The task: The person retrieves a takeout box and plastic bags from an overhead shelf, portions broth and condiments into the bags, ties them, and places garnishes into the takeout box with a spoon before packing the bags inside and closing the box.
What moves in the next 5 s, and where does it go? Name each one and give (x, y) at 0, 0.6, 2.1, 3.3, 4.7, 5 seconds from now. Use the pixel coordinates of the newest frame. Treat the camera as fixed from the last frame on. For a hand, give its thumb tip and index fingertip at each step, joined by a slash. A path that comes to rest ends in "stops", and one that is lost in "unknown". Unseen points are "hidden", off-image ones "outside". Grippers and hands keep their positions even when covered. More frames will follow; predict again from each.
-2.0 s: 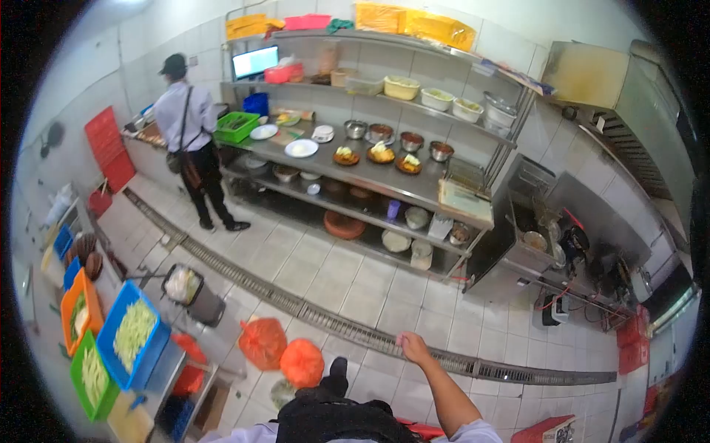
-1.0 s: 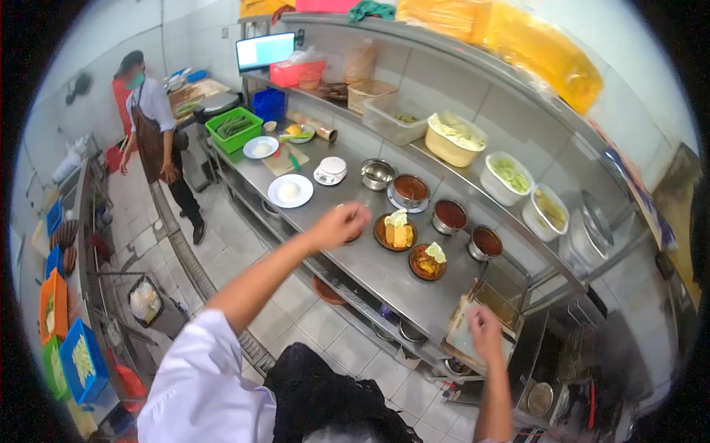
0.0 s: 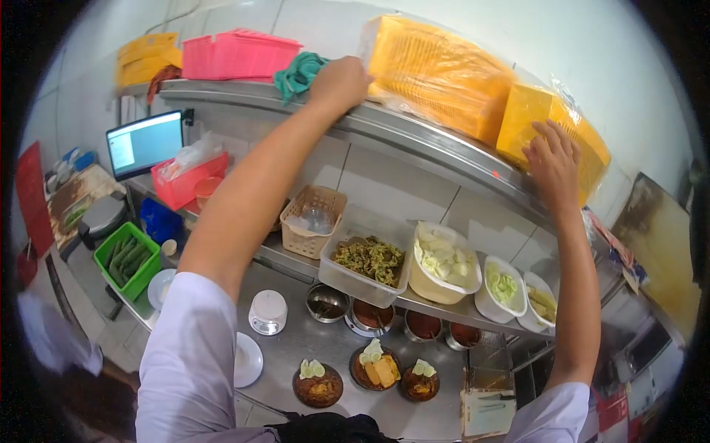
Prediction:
large plastic-wrapped stack of yellow takeout boxes: (438, 75) (433, 76) (434, 79) (431, 75) (440, 86) (446, 87)
smaller plastic-wrapped stack of yellow boxes: (552, 142) (570, 153) (582, 160) stops
left hand: (372, 78)/(357, 78) (338, 48)/(329, 52) (385, 87)/(363, 62) (432, 32)/(431, 17) (451, 38)/(447, 29) (459, 41)/(449, 36)
right hand: (533, 150)/(538, 145) (600, 176)/(600, 178) (524, 102)/(510, 110) (461, 43)/(450, 29) (474, 50)/(476, 44) (481, 55)/(482, 52)

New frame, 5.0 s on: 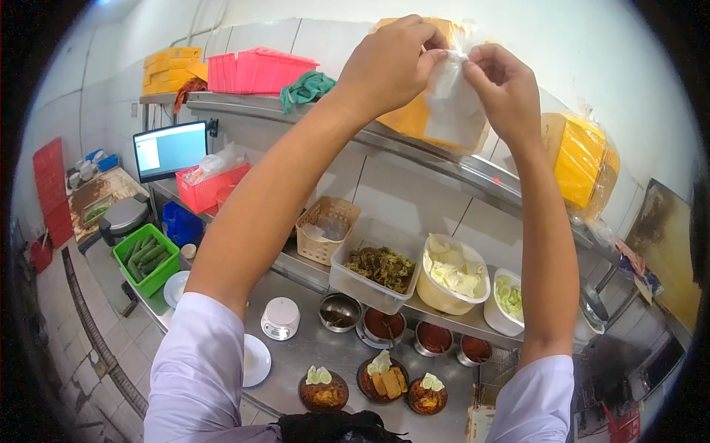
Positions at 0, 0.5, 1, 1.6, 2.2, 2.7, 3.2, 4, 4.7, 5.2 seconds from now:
left hand: (441, 54)/(435, 51) (452, 56)/(445, 53) (463, 60)/(460, 54) (451, 54)/(453, 48) (450, 51)/(442, 45) (427, 40)/(423, 35) (427, 58)/(436, 50) (446, 57)/(441, 53) (442, 47)/(432, 32) (421, 25)/(419, 27)
right hand: (466, 65)/(469, 63) (470, 73)/(476, 67) (478, 76)/(483, 67) (480, 66)/(475, 60) (460, 52)/(466, 50) (438, 61)/(453, 81) (441, 89)/(453, 88) (456, 69)/(456, 53) (462, 43)/(452, 34) (440, 40)/(441, 38)

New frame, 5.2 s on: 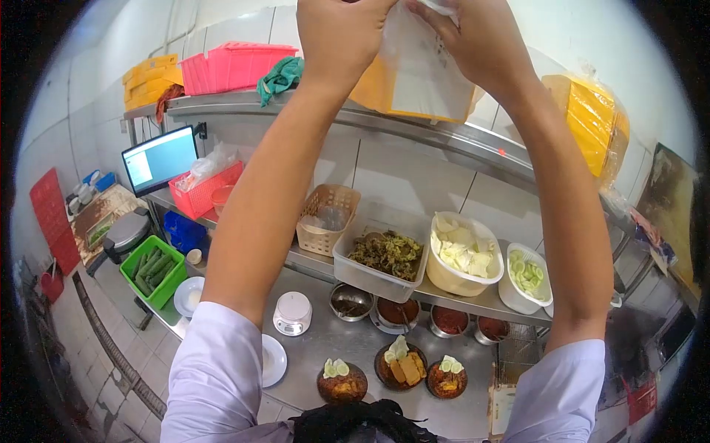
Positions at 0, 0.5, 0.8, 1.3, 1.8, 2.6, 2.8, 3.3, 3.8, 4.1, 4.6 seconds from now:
large plastic-wrapped stack of yellow takeout boxes: (417, 64) (408, 70) (413, 78) (419, 82) (415, 81) (420, 66) (417, 63) (419, 70) (424, 71) (426, 67) (418, 71)
left hand: outside outside outside (426, 2)/(428, 3) (416, 23)/(410, 19) outside/(384, 3) outside/(388, 1) outside outside outside outside
right hand: outside outside outside/(421, 0) outside outside/(453, 0) outside outside outside outside outside outside

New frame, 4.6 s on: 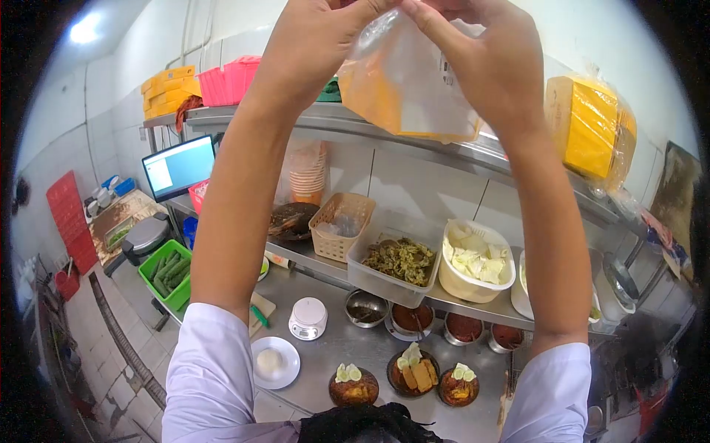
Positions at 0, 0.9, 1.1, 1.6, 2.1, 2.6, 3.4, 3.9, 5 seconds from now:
large plastic-wrapped stack of yellow takeout boxes: (410, 83) (420, 93) (422, 97) (437, 93) (444, 87) (436, 75) (419, 77) (401, 64) (430, 90)
left hand: outside (443, 13)/(439, 15) (430, 12)/(425, 14) (473, 30)/(470, 14) (478, 37)/(459, 24) (353, 49)/(351, 48) (456, 81)/(424, 56) outside (412, 55)/(394, 35)
right hand: (411, 1)/(417, 6) (472, 6)/(451, 14) (480, 13)/(457, 25) outside/(466, 7) (586, 46)/(549, 25) (507, 20)/(510, 22) (503, 42)/(492, 38) (426, 18)/(442, 10) (513, 41)/(518, 18)

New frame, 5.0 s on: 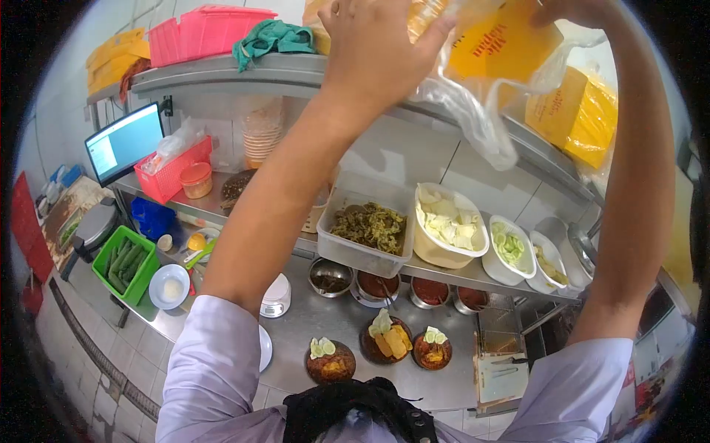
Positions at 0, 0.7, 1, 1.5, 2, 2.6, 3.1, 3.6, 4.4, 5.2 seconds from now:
large plastic-wrapped stack of yellow takeout boxes: (438, 50) (438, 38) (437, 41) (441, 47) (472, 55) (457, 55) (561, 172) hidden hidden hidden
yellow takeout box with white interior: hidden (522, 41) (519, 39) (535, 53) (537, 66) (635, 122) (534, 430) outside hidden hidden
left hand: (444, 9)/outside outside (419, 0)/(408, 1) outside (459, 71)/(441, 29) (479, 109)/(487, 83) (482, 276)/(491, 256) outside unknown
right hand: (539, 23)/(542, 2) (546, 27)/(542, 23) (544, 23)/(541, 19) (571, 42)/(568, 37) (579, 12)/(569, 17) unknown

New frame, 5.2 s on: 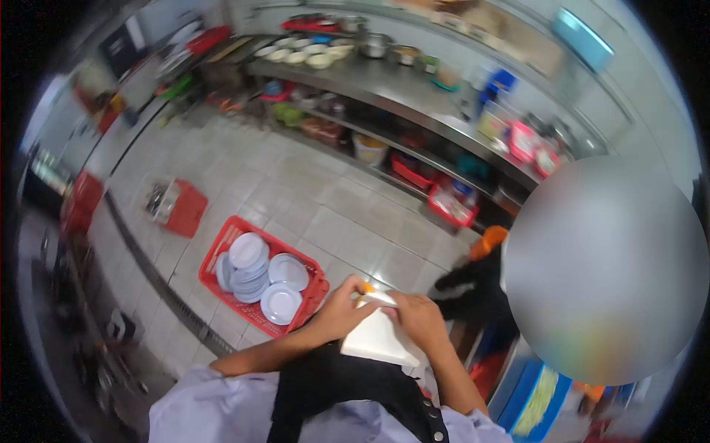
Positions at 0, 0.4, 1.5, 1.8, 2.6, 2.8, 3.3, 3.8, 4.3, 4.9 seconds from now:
yellow takeout box with white interior: (380, 330) (405, 193) (416, 87) (421, 84) (461, 72) stops
small clear plastic bag: hidden hidden (525, 136) (532, 126) (545, 114) (548, 110) (543, 106) (542, 113) (542, 113) (539, 123)
left hand: (376, 301)/(368, 290) (398, 153)/(398, 156) (406, 74)/(405, 73) (409, 72)/(412, 71) (538, 108)/(537, 113) (541, 106)/(541, 109) (532, 90)/(531, 93) (541, 95)/(538, 90) (538, 109)/(539, 113) (533, 123)/(534, 119)
right hand: (383, 311)/(390, 293) (413, 172)/(419, 178) (522, 134)/(523, 134) (528, 126)/(529, 127) (553, 120)/(555, 122) (546, 116)/(547, 112) (547, 113)/(547, 113) (544, 117)/(543, 118) (544, 115)/(544, 119) (538, 126)/(541, 127)

